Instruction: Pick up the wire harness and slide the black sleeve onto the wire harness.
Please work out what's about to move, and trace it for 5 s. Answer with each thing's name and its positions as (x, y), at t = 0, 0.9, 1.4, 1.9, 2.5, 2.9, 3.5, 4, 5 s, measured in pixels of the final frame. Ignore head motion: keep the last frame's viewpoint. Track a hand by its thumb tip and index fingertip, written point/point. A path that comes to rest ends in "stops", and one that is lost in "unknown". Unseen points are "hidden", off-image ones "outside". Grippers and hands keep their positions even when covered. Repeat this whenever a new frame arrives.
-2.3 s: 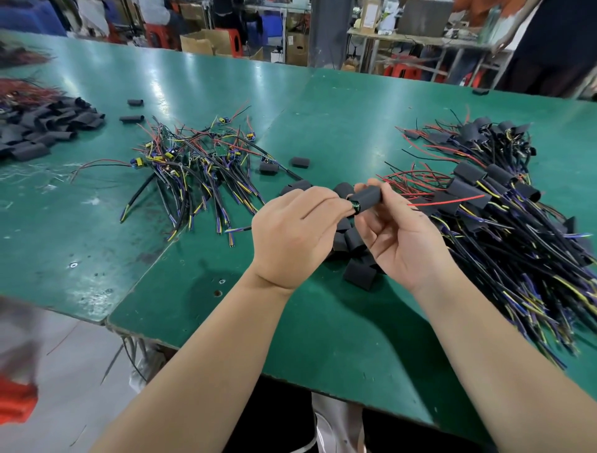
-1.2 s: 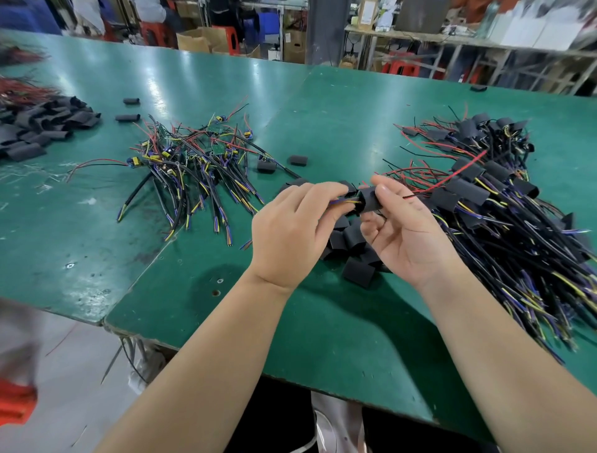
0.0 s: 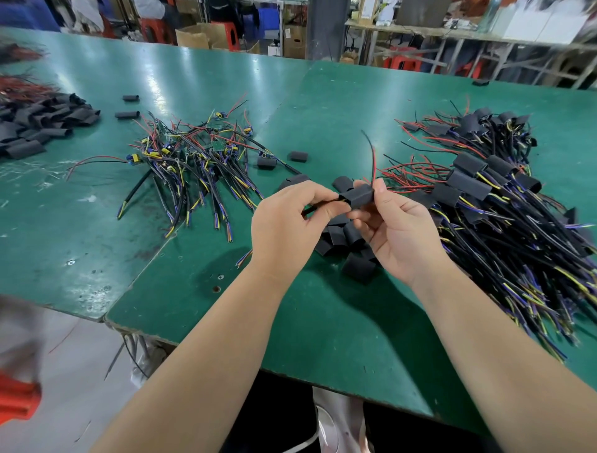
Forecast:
wire harness with small circuit board: (334, 201) (344, 202) (365, 182) (540, 101) (527, 151) (520, 178) stops
black sleeve: (357, 196) (361, 199) (399, 174) (513, 105) (505, 138) (500, 157) stops
wire harness with small circuit board: hidden hidden hidden hidden (206, 167) (224, 174) (334, 209) (348, 193) (294, 166)
left hand: (342, 199)/(336, 196) (352, 203)/(343, 194) (336, 197)/(332, 190) (280, 187)/(283, 190) (216, 193)/(213, 202) (235, 170)/(228, 160) (305, 224)/(298, 237) (268, 184)/(270, 183) (295, 170)/(290, 194)
right hand: (373, 181)/(352, 190) (372, 188)/(357, 180) (400, 175)/(418, 171) (499, 108)/(515, 101) (471, 161)/(465, 149) (414, 179)/(401, 175) (325, 218)/(321, 207) (340, 215)/(329, 193) (338, 242)/(339, 212)

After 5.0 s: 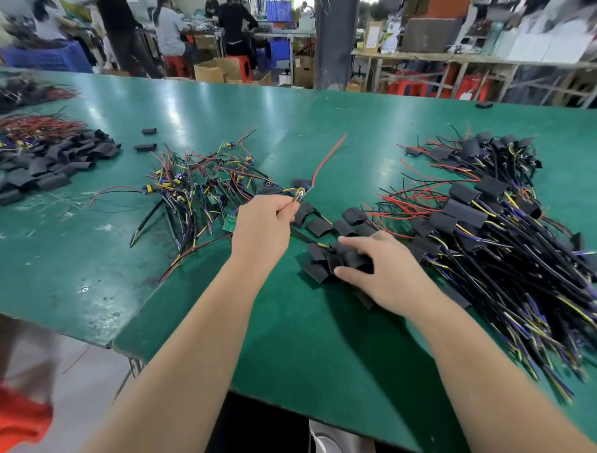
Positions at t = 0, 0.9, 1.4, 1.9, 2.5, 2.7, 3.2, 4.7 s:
wire harness with small circuit board: (292, 197) (308, 220) (305, 221) (305, 219) (299, 217) (297, 215) (295, 211) (321, 229)
black sleeve: hidden hidden hidden hidden (348, 229) (347, 224) (387, 200) (441, 189)
heap of black sleeves: (338, 258) (338, 258) (338, 258) (353, 257) (356, 274) stops
left hand: (293, 201)/(289, 223) (301, 221)/(304, 214) (298, 222)/(300, 217) (297, 220)/(299, 216) (291, 219)/(295, 211) (289, 218)/(293, 209) (285, 215)/(288, 207) (313, 228)/(317, 220)
right hand: (336, 269)/(338, 239) (397, 233)/(401, 229) (357, 226)/(349, 208) (326, 234)/(341, 224) (334, 258)/(353, 244) (325, 250)/(348, 225) (359, 205)/(373, 200) (453, 178)/(415, 178)

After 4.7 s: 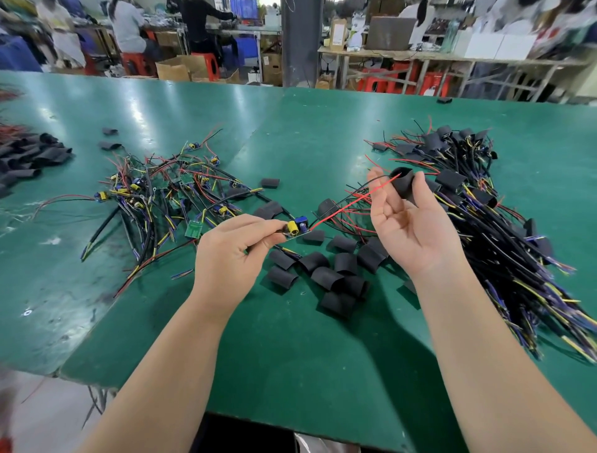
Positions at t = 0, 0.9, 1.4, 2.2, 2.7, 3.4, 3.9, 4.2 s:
wire harness with small circuit board: (286, 229) (295, 230) (297, 235) (298, 231) (294, 231) (284, 240) (286, 233) (288, 232)
black sleeve: (403, 182) (326, 213) (313, 230) (310, 223) (306, 226) (304, 234) (304, 226) (302, 228)
left hand: (278, 228)/(282, 219) (285, 230)/(291, 219) (290, 234)/(294, 224) (295, 237)/(295, 232) (295, 239)/(289, 241) (297, 249)/(284, 246) (293, 239)/(292, 229) (289, 237)/(294, 224)
right hand: (413, 171)/(378, 172) (332, 218)/(336, 206) (316, 235)/(318, 216) (323, 221)/(315, 214) (313, 226)/(315, 218) (298, 242)/(312, 230) (319, 225)/(309, 202) (313, 227)/(306, 204)

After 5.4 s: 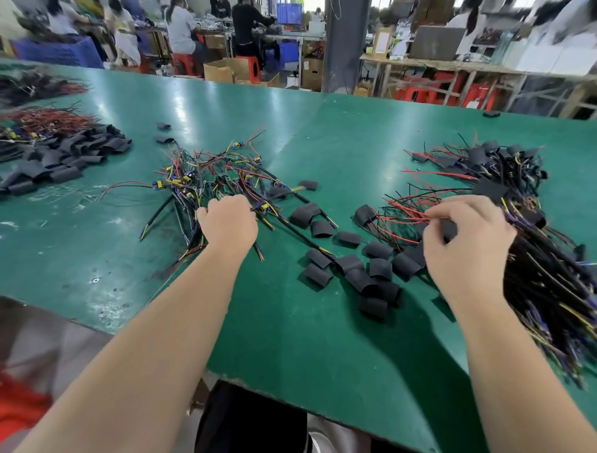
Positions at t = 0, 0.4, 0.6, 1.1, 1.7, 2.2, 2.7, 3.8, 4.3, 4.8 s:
wire harness with small circuit board: (233, 201) (306, 185) (322, 201) (355, 183) (282, 206) (290, 229) (291, 225) (324, 232) (334, 236) (335, 236)
black sleeve: hidden hidden hidden hidden hidden (360, 277) (360, 275) (447, 191) (434, 193) (363, 227)
left hand: (251, 209)/(244, 209) (300, 184)/(306, 173) (327, 211)/(321, 180) (303, 193)/(339, 221) (290, 185)/(294, 204) (299, 232)/(291, 221) (296, 225)/(289, 214) (325, 232)/(329, 213) (336, 236)/(338, 219) (338, 239)/(340, 219)
right hand: (439, 224)/(427, 216) (368, 229)/(371, 205) (392, 207)/(379, 188) (412, 206)/(409, 188) (392, 257)/(386, 254) (344, 284)/(363, 276) (346, 276)/(336, 253) (464, 193)/(456, 193) (437, 199)/(441, 188) (360, 238)/(369, 215)

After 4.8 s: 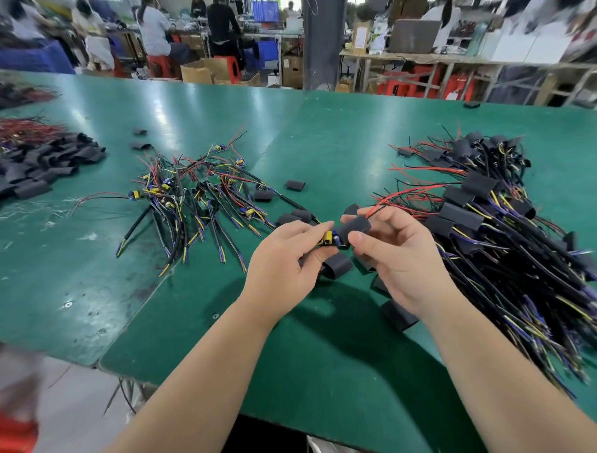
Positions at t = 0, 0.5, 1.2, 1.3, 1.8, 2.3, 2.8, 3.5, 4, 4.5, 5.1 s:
wire harness with small circuit board: (326, 239) (322, 236) (325, 236) (326, 236) (322, 249) (315, 253) (313, 252) (390, 233) (506, 202) (516, 212) (516, 212)
black sleeve: (354, 229) (347, 232) (345, 236) (344, 236) (342, 241) (336, 248) (339, 242) (395, 198) (482, 191) (486, 201) (486, 201)
heap of black sleeves: (362, 266) (362, 266) (362, 266) (362, 266) (362, 266) (362, 266) (362, 266) (362, 266) (362, 266) (342, 261) (337, 245)
left hand: (328, 242)/(329, 221) (323, 242)/(328, 222) (321, 232)/(334, 230) (323, 237)/(329, 222) (323, 253)/(317, 251) (321, 259)/(311, 253) (322, 251)/(318, 257) (289, 225)/(291, 222) (285, 227)/(292, 223) (281, 233)/(288, 228) (253, 237)/(255, 221)
right hand: (352, 241)/(359, 216) (353, 234)/(361, 224) (351, 239)/(343, 218) (350, 243)/(343, 220) (349, 243)/(336, 230) (321, 258)/(327, 226) (336, 245)/(336, 218) (386, 206)/(394, 183) (464, 198)/(459, 186) (364, 278)/(350, 266) (357, 259)/(352, 233)

